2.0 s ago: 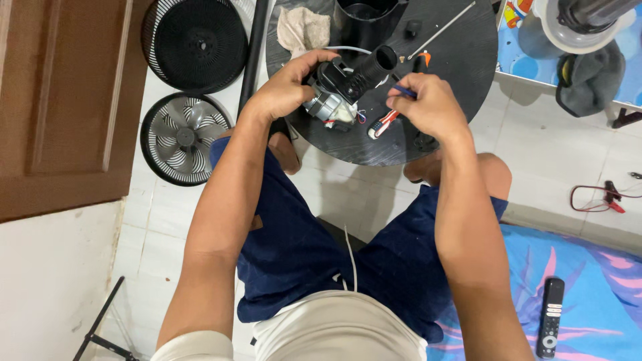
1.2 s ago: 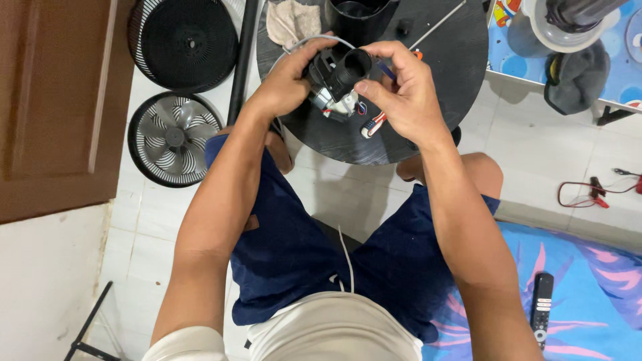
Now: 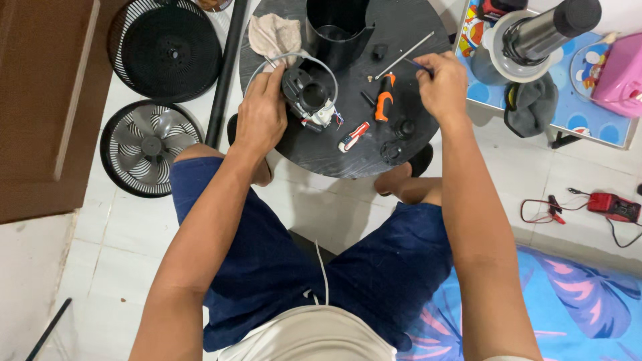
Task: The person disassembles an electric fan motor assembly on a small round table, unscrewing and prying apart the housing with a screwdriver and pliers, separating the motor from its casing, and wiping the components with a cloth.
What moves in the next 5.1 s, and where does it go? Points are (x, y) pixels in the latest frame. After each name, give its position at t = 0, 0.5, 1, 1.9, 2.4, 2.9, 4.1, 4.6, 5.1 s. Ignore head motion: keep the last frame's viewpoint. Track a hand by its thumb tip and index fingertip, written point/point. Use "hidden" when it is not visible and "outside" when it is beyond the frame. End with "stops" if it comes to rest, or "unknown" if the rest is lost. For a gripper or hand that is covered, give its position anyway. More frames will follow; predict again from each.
thin blue screwdriver shaft: (418, 66) (409, 93) stops
long silver metal rod: (404, 55) (404, 55) (399, 59) (355, 94) (338, 86) (329, 87) (327, 94) (359, 88) (419, 66)
right hand: (420, 72)/(419, 61) (419, 66)/(417, 58) (410, 60)/(409, 53) (358, 98)/(352, 90) (335, 92)/(333, 86) (330, 93)/(328, 88) (326, 100)/(328, 98) (350, 95)/(349, 91) (420, 63)/(416, 66)

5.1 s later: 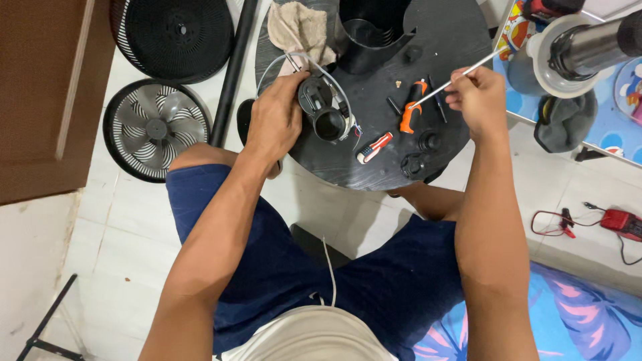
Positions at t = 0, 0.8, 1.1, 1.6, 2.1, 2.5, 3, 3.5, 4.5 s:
fan motor assembly with black neck: (324, 108) (332, 98) (350, 127) (356, 130) (299, 85) (249, 46) (294, 54) (305, 48) (307, 78)
long silver metal rod: (456, 78) (440, 77) stops
beige cloth: (299, 33) (299, 33) (299, 33) (299, 33) (299, 33) (299, 33) (349, 102) (269, 109) (294, 146)
left hand: (293, 99)/(306, 73) (295, 79)/(301, 61) (312, 99)/(325, 89) (324, 101)/(324, 92) (250, 75)/(301, 68) (194, 54)/(249, 42) (251, 67)/(255, 36) (288, 82)/(250, 52) (313, 109)/(290, 65)
right hand: (458, 75)/(452, 76) (456, 87)/(474, 66) (352, 182)/(379, 122) (375, 169)/(392, 113) (443, 98)/(442, 65) (309, 94)/(305, 61) (348, 103)/(341, 75) (287, 125)/(272, 106) (291, 130)/(274, 106)

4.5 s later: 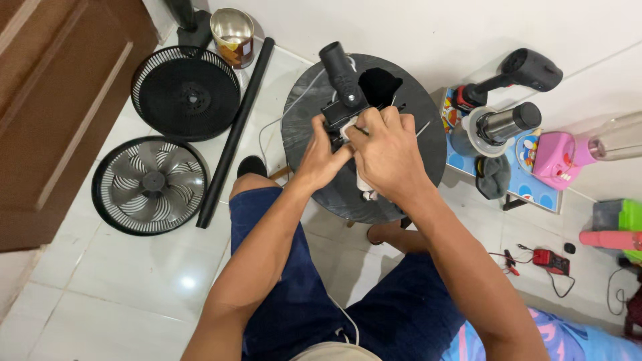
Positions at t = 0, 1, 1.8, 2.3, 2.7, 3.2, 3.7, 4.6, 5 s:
fan motor assembly with black neck: (346, 125) (349, 137) (360, 139) (363, 136) (357, 128) (352, 129) (349, 131) (359, 129) (351, 127)
beige cloth: (359, 160) (356, 166) (376, 156) (382, 149) (367, 178) (362, 168) (361, 166) (358, 167) (365, 159)
left hand: (353, 145)/(331, 118) (358, 165)/(334, 126) (340, 128)/(338, 126) (342, 129)/(341, 127) (324, 121)/(356, 132) (327, 121)/(371, 119) (317, 125)/(346, 124) (330, 144)/(316, 112) (319, 136)/(317, 112)
right hand: (356, 150)/(346, 134) (356, 161)/(350, 151) (375, 181)/(363, 166) (382, 181)/(368, 162) (406, 173)/(409, 152) (359, 171)/(363, 164) (344, 183)/(355, 174) (334, 183)/(346, 172) (349, 170)/(358, 159)

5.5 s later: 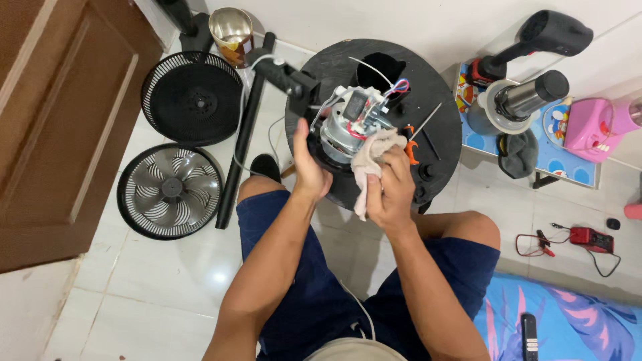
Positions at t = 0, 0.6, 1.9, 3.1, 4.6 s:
fan motor assembly with black neck: (348, 125) (383, 175) (403, 162) (360, 113) (497, 244)
beige cloth: (372, 158) (431, 146) (374, 203) (404, 94) (458, 214)
black plastic motor housing: (381, 76) (381, 76) (381, 76) (377, 71) (411, 163)
left hand: (301, 122)/(330, 108) (342, 131)/(389, 150) (331, 129)/(357, 136) (326, 122)/(324, 124) (390, 154)/(395, 139)
right hand: (368, 173)/(371, 166) (443, 157)/(433, 152) (381, 201)/(378, 200) (401, 90)/(392, 81) (393, 208)/(389, 192)

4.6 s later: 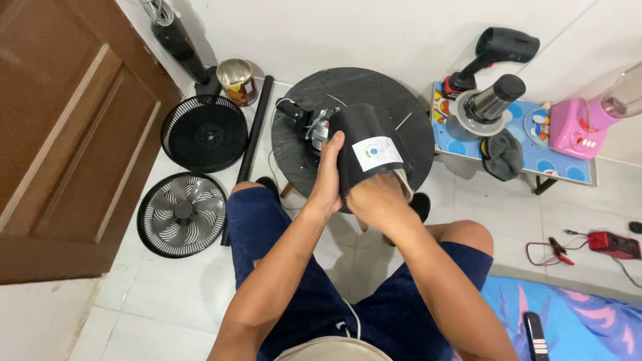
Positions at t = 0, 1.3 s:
beige cloth: (403, 183) (346, 212)
black plastic motor housing: (365, 148) (353, 133)
left hand: (333, 134)/(348, 129) (341, 145)/(306, 123)

